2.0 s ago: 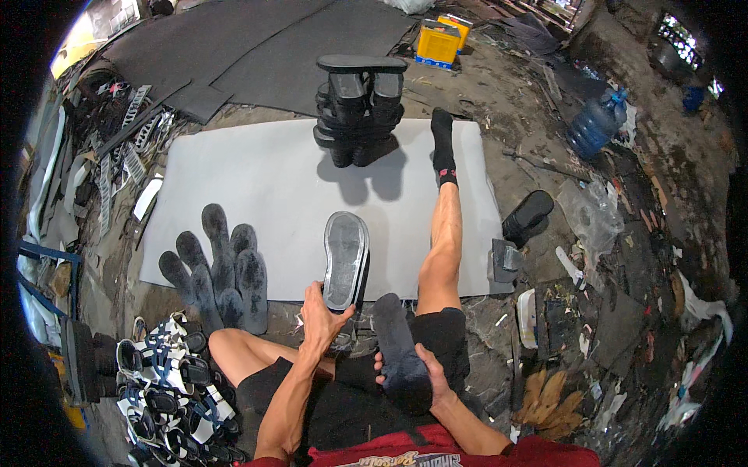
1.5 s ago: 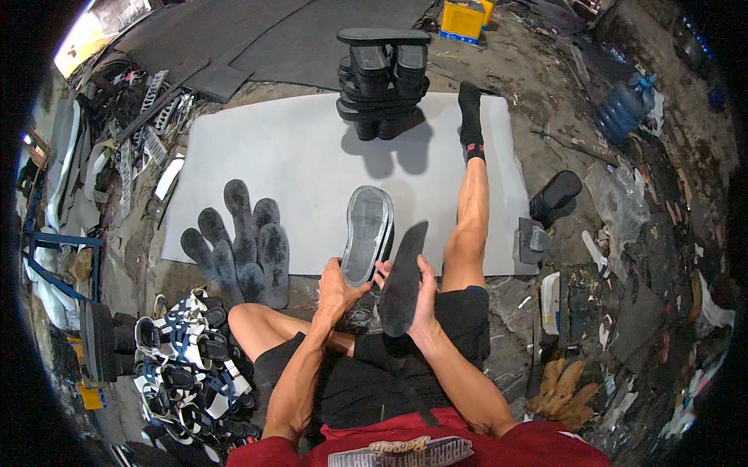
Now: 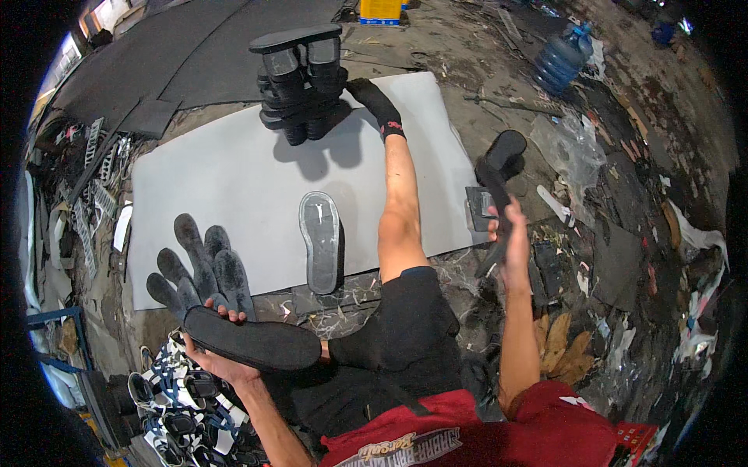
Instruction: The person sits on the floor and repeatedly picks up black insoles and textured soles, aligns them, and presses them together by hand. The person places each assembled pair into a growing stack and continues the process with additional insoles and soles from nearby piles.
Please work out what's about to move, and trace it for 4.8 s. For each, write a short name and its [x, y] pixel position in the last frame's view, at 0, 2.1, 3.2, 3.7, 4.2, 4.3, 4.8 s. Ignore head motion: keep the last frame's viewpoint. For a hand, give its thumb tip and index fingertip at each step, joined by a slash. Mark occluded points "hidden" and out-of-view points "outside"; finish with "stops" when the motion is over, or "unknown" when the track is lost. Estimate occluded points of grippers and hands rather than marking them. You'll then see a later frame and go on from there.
thin black textured sole: [497, 216] [324, 337] [298, 336] [370, 349] [394, 349] [400, 348] [403, 352]
thick black insole: [251, 340] [309, 342] [299, 338] [363, 342] [380, 342] [388, 341] [390, 348]
left hand: [187, 329]/[208, 297] [261, 325]/[289, 270] [215, 326]/[229, 285] [300, 376]/[345, 344] [350, 350]/[408, 372] [360, 349]/[414, 374] [369, 357]/[418, 374]
right hand: [510, 210]/[499, 197] [340, 382]/[330, 342] [372, 345]/[370, 315] [400, 294]/[395, 287] [421, 298]/[417, 288] [428, 295]/[426, 285] [425, 293]/[425, 285]

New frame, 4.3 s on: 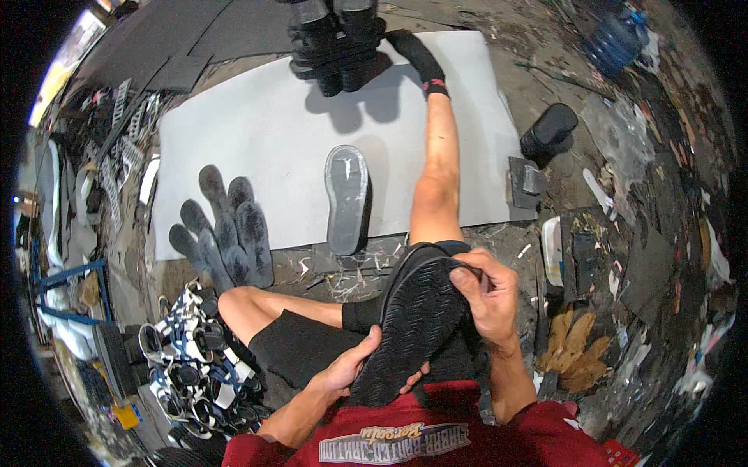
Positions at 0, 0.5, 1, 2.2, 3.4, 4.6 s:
thin black textured sole: [411, 327] [414, 331] [410, 324] [351, 336] hidden [306, 301]
thick black insole: [400, 318] [401, 325] [398, 319] [340, 321] hidden [308, 296]
left hand: [370, 321]/[424, 355] [378, 331]/[428, 356] [375, 338]/[422, 336] [333, 300]/[357, 275] [241, 272]/[269, 280] [280, 274]/[302, 296]
right hand: [450, 273]/[449, 261] [447, 270]/[448, 261] [432, 276]/[436, 264] [357, 297]/[369, 267] [288, 283]/[299, 279] [343, 354]/[331, 291]

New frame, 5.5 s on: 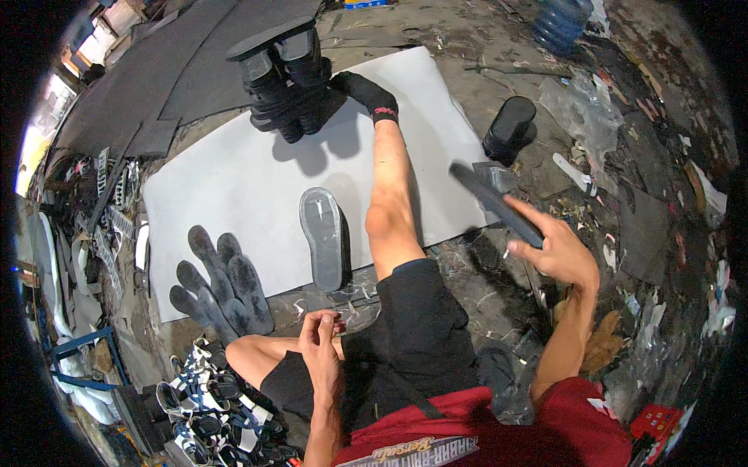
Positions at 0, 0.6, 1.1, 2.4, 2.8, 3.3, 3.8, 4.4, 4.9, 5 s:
thin black textured sole: [497, 205] [285, 343] [296, 312] [300, 336] [335, 374] [297, 344] [237, 21] [267, 39] stops
thick black insole: [498, 202] [285, 340] [296, 312] [299, 329] [297, 331] [295, 332] [234, 14] [265, 34] stops
left hand: [324, 314]/[334, 315] [261, 334]/[284, 309] [282, 332]/[276, 330] [239, 326]/[250, 323] [266, 314]/[291, 325] [211, 317]/[247, 327] [286, 335]/[296, 335] [290, 319]/[283, 318] [272, 297]/[255, 300] [267, 293]/[260, 292]
right hand: [512, 248]/[511, 199] [328, 362]/[313, 342] [324, 300]/[332, 317] [318, 330]/[323, 318] [296, 323]/[313, 324] [318, 358]/[306, 324] [262, 20]/[228, 12] [337, 196]/[329, 182] [383, 287]/[380, 284] [378, 287]/[374, 285]

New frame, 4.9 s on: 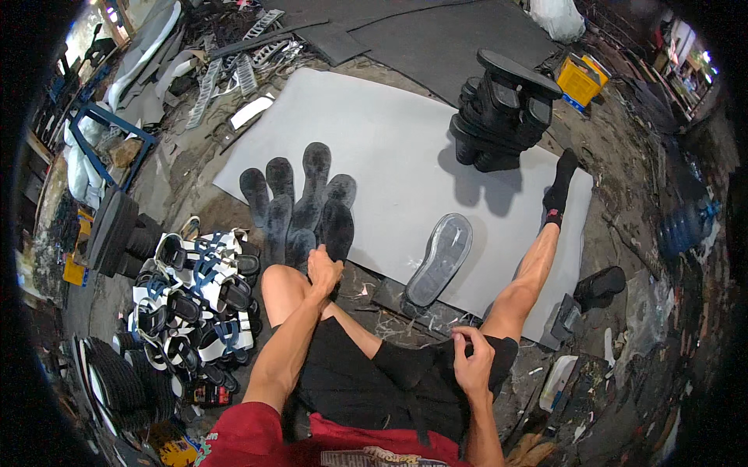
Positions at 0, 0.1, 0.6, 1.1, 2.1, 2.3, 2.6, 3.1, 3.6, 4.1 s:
thin black textured sole: [335, 231] [335, 234] [387, 227] stops
thin black textured sole: [276, 229] [276, 229] [276, 229] [277, 222] [426, 341] [497, 377] [500, 353] [490, 346] [495, 332] [469, 352]
thick black insole: [439, 259] [439, 259] [439, 259] [439, 259] [439, 259] [439, 259] [438, 260] [437, 255] [381, 255] [398, 336]
left hand: [341, 260]/[322, 248] [340, 253]/[332, 246] [366, 227]/[346, 222] [282, 253]/[262, 239] [418, 332]/[420, 310] [421, 287]/[411, 276] [428, 303]/[406, 269] [419, 299]/[403, 268] [367, 247]/[348, 209] [349, 288]/[397, 234]
right hand: [460, 335]/[458, 331] [456, 332]/[454, 328] [452, 335]/[449, 330] [449, 333]/[447, 328] [443, 339]/[436, 315] [491, 340]/[492, 333] [510, 346]/[470, 342] [504, 333]/[473, 317] [509, 316]/[478, 300] [477, 376]/[461, 333]

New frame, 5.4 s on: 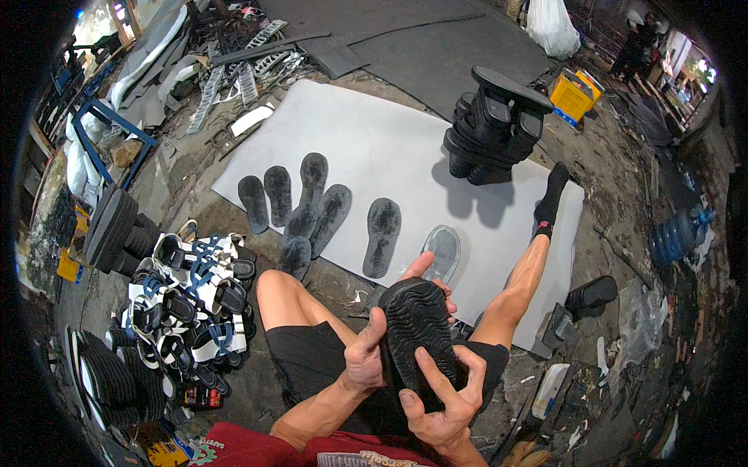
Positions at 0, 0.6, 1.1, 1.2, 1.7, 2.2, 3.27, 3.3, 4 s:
thin black textured sole: [418, 341] [413, 344] [396, 326] [412, 337] [464, 376] [458, 379] [427, 394] [428, 399] [413, 400]
thick black insole: [403, 336] [400, 343] [396, 328] [414, 339] [459, 367] [453, 368] [441, 384] [444, 389] hidden
left hand: [372, 310]/[424, 258] [374, 300]/[422, 281] [323, 313]/[349, 264] [312, 306]/[364, 296] [437, 365]/[464, 403] [423, 375]/[458, 399] [425, 361]/[439, 355] [423, 364]/[430, 359] [424, 315]/[417, 337]
right hand: [397, 392]/[421, 354] [394, 392]/[413, 351] [468, 351]/[461, 338] [492, 340]/[485, 332] [514, 334]/[517, 331] [493, 344]/[503, 335] [451, 368]/[462, 350] [446, 370]/[454, 355] [435, 324]/[424, 337]

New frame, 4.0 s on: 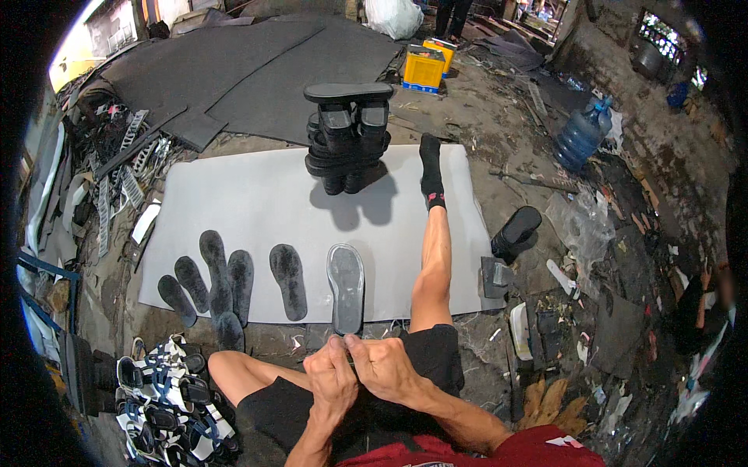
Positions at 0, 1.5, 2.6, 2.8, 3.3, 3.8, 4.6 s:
thin black textured sole: [372, 411] [359, 328] [335, 333] [331, 333] [323, 341] [319, 347] [312, 343]
thick black insole: hidden [359, 328] [340, 329] [335, 330] [324, 336] [319, 342] [312, 348]
left hand: [335, 336]/[344, 356] [339, 341]/[337, 335] [294, 303]/[332, 295] [295, 304]/[325, 299] [283, 327]/[311, 319] [275, 333]/[302, 321] [276, 338]/[297, 326]
right hand: [347, 339]/[352, 353] [387, 345]/[386, 351] [380, 350]/[359, 379] [376, 356]/[367, 333] [352, 376]/[351, 325] [356, 369]/[352, 329] [359, 367]/[354, 341]

